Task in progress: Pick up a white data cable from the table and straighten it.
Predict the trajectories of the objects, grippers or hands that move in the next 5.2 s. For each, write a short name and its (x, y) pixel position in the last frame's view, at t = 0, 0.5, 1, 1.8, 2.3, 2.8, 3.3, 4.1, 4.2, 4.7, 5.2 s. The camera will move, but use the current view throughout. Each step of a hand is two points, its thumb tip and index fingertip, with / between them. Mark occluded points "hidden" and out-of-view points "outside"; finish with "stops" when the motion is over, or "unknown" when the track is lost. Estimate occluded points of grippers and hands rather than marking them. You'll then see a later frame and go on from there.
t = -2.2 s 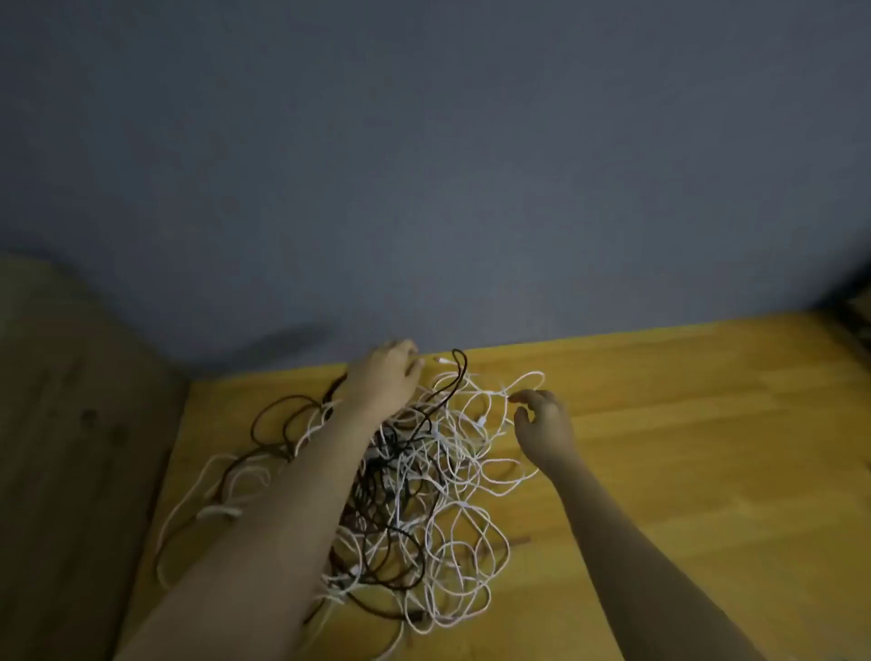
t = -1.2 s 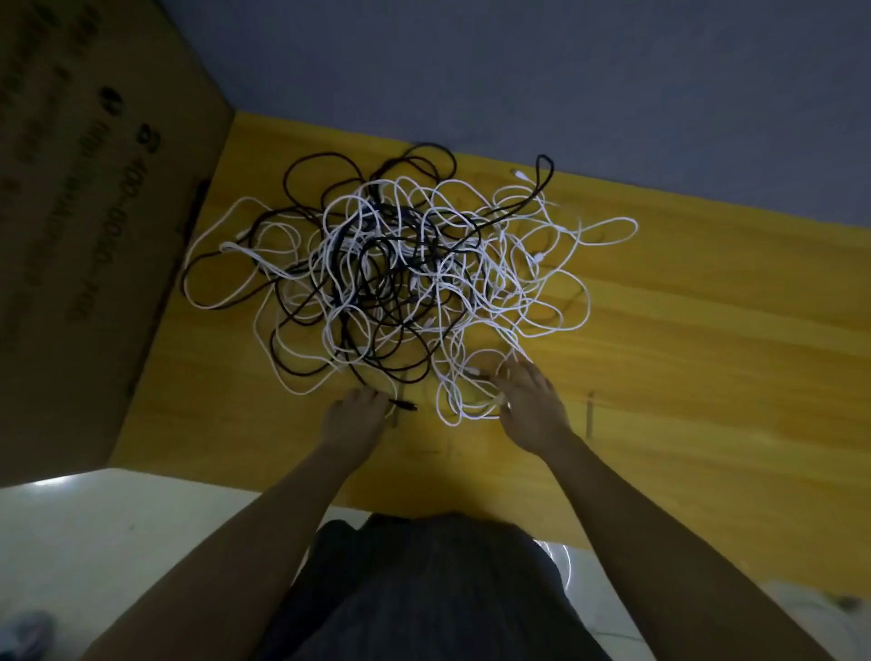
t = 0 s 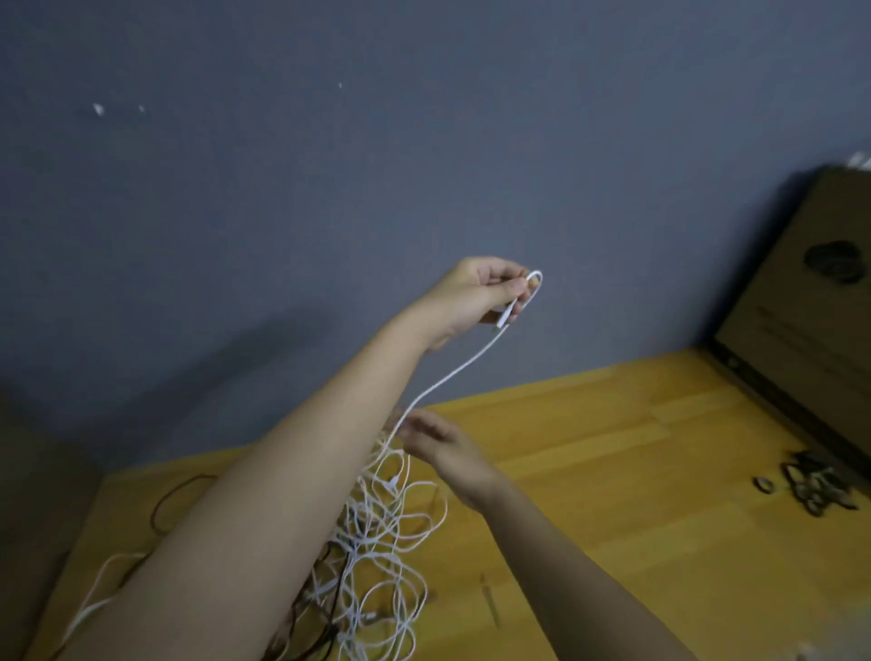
white data cable: (487, 345) (590, 219) (490, 250) (287, 316) (300, 389) (311, 423) (366, 444) outside outside (463, 233) (431, 362)
left hand: (518, 287)/(531, 287) (663, 141)/(678, 140) (552, 145)/(564, 146) (279, 242)/(287, 262) (284, 314)/(295, 328) (289, 413)/(302, 453) (360, 427)/(357, 464) outside outside (471, 149)/(485, 170) (424, 329)/(426, 378)
right hand: (399, 429)/(385, 422) (510, 303)/(493, 298) (407, 319)/(398, 329) (323, 311)/(313, 311) (311, 433)/(303, 441) (339, 407)/(327, 414) (373, 435)/(372, 438) outside outside (462, 284)/(452, 301) (462, 291)/(460, 290)

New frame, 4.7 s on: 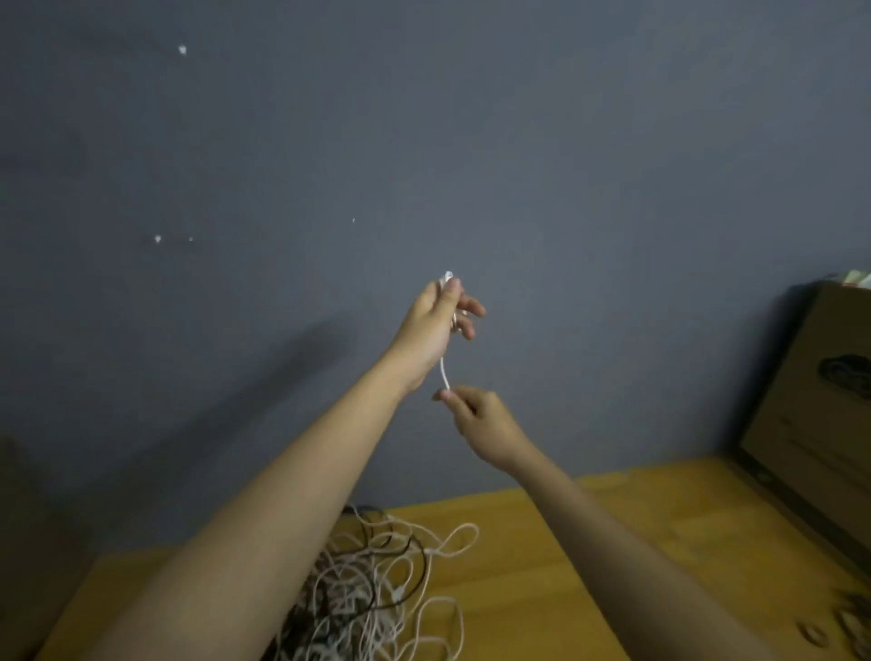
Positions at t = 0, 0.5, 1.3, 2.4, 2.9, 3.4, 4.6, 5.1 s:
white data cable: (445, 348) (406, 471) (374, 524) (350, 353) (448, 316) (373, 488) (316, 491) (338, 555)
left hand: (450, 279)/(461, 297) (399, 440)/(399, 488) (358, 492)/(372, 543) (335, 343)/(336, 364) (432, 286)/(433, 308) (377, 464)/(369, 509) (326, 479)/(345, 502) (309, 520)/(344, 572)
right hand: (446, 392)/(437, 407) (443, 400)/(440, 400) (391, 491)/(384, 495) (429, 327)/(415, 334) (485, 295)/(479, 319) (400, 477)/(399, 474) (331, 613)/(328, 619) (373, 526)/(365, 534)

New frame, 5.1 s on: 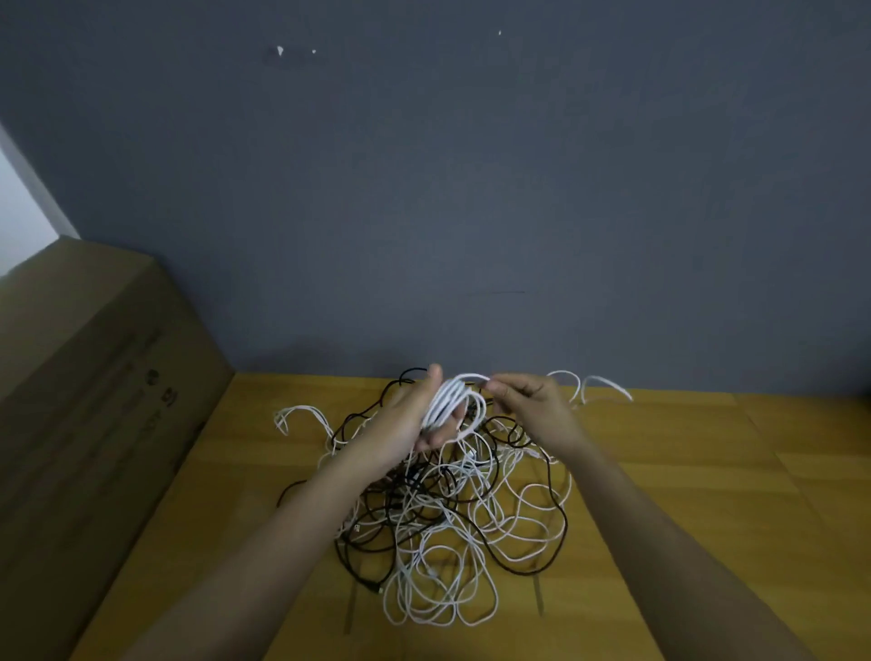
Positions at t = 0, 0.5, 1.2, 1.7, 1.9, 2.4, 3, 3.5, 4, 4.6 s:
white data cable: (456, 402) (434, 389) (575, 127) outside outside outside (519, 145) (557, 277) (516, 89) (519, 69)
left hand: (437, 364)/(465, 417) (463, 397)/(442, 417) (591, 79)/(589, 120) outside outside outside (555, 166)/(528, 189) (560, 224)/(570, 278) (561, 106)/(532, 116) (558, 54)/(530, 92)
right hand: (486, 385)/(478, 391) (463, 437)/(465, 444) (611, 235)/(608, 235) (653, 312)/(653, 326) (632, 296)/(631, 285) (720, 147)/(679, 160) (529, 306)/(515, 321) (550, 320)/(530, 328) (565, 223)/(546, 237) (686, 159)/(684, 157)

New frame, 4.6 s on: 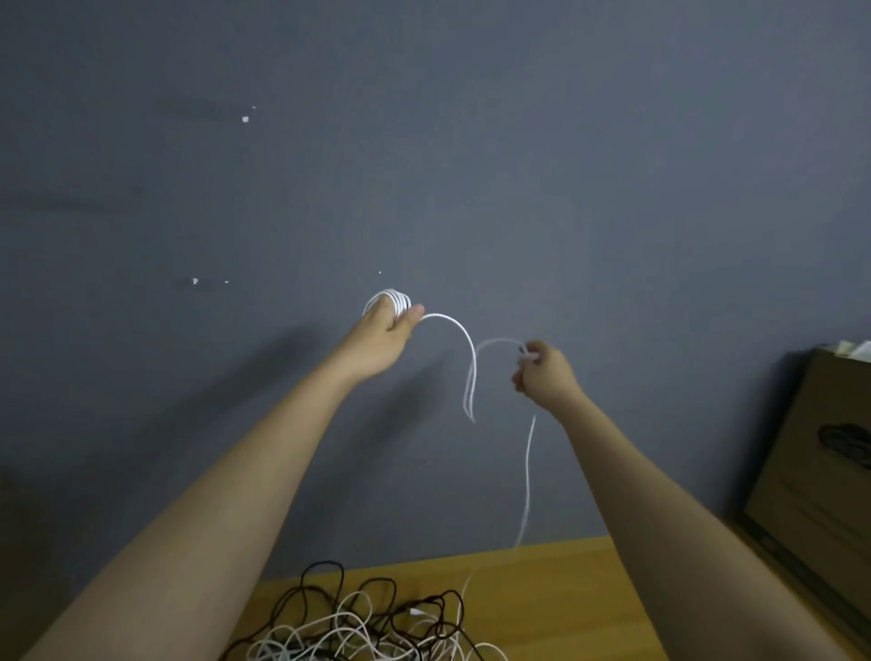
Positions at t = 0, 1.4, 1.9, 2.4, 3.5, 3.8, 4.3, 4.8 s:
white data cable: (392, 305) (375, 569) (332, 540) (370, 657) (359, 575) outside (356, 553) (362, 654)
left hand: (416, 304)/(399, 327) (391, 532)/(369, 595) (360, 549)/(351, 572) (370, 585)/(367, 659) (369, 577)/(360, 592) (381, 619)/outside (365, 557)/(360, 574) (364, 593)/(370, 649)
right hand: (521, 359)/(521, 355) (413, 535)/(408, 529) outside (368, 629)/(352, 638) outside (387, 639)/(396, 636) outside (409, 587)/(413, 619)

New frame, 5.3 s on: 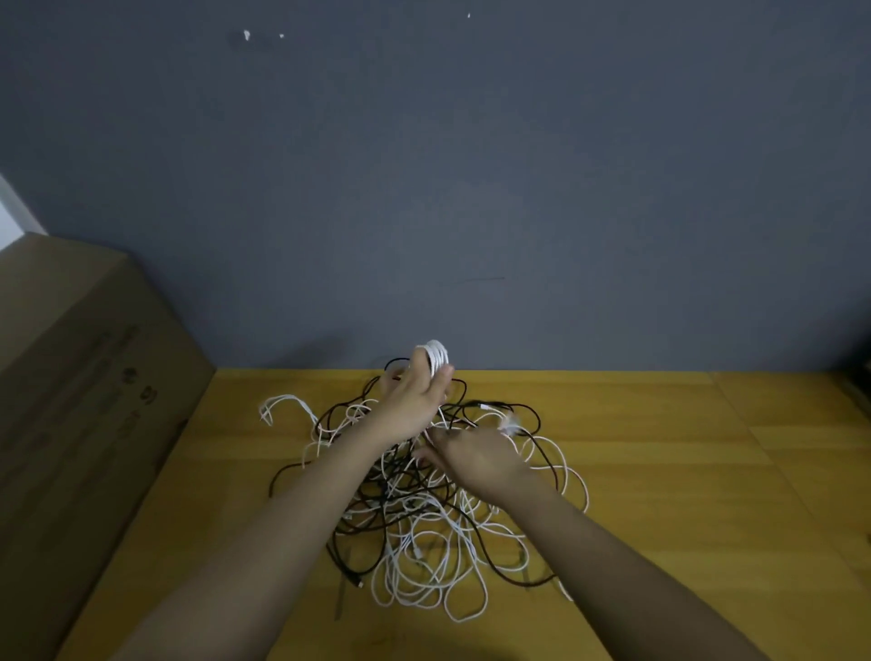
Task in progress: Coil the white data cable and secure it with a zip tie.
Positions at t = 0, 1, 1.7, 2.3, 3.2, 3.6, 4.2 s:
white data cable: (433, 360) (559, 484) (866, 548) outside outside outside outside
left hand: (446, 365)/(438, 379) (563, 428)/(566, 462) (869, 521)/(837, 530) outside outside outside outside
right hand: (414, 446)/(434, 432) (584, 452)/(566, 463) outside/(860, 532) outside outside outside outside

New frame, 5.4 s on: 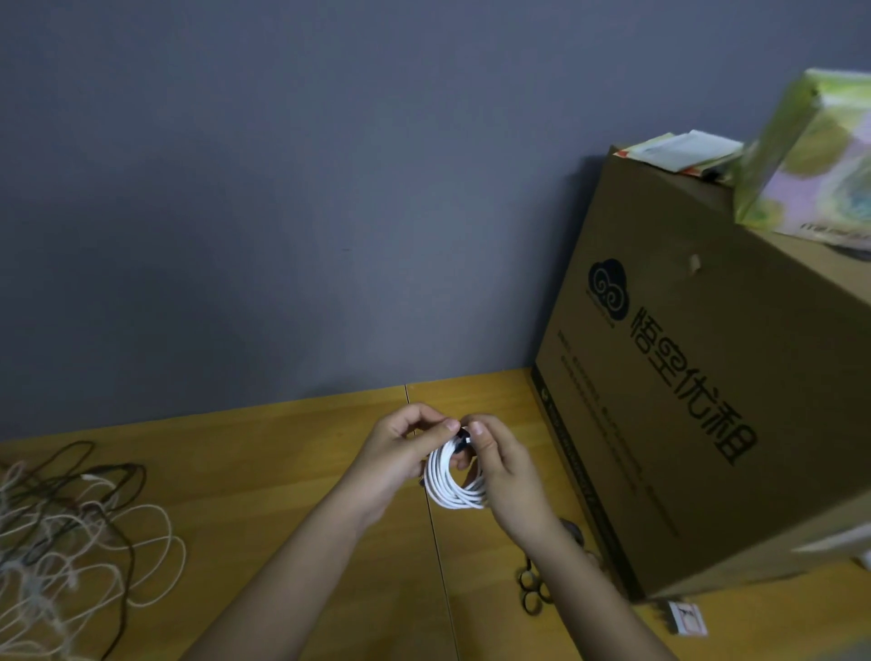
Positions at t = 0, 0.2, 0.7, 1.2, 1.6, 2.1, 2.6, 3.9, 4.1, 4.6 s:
white data cable: (455, 474) (456, 475) (462, 473) (460, 458) (455, 465) (436, 493) (414, 494) (503, 385) stops
black cable tie strap: (461, 439) (464, 440) (469, 437) (464, 414) (460, 424) (448, 465) (429, 470) (510, 379) stops
left hand: (455, 424)/(454, 431) (461, 431)/(461, 428) (474, 436)/(477, 424) (461, 417)/(466, 404) (459, 423)/(480, 412) (437, 467)/(452, 423) (419, 468)/(431, 440) (442, 396)/(448, 397) (421, 399)/(422, 400) (141, 498)/(138, 497)
right hand: (471, 425)/(452, 438) (475, 422)/(456, 438) (486, 419)/(465, 414) (473, 424)/(469, 423) (470, 416)/(462, 418) (443, 471)/(447, 446) (423, 465)/(428, 455) (502, 394)/(519, 379) (500, 405)/(509, 387) (316, 481)/(312, 467)

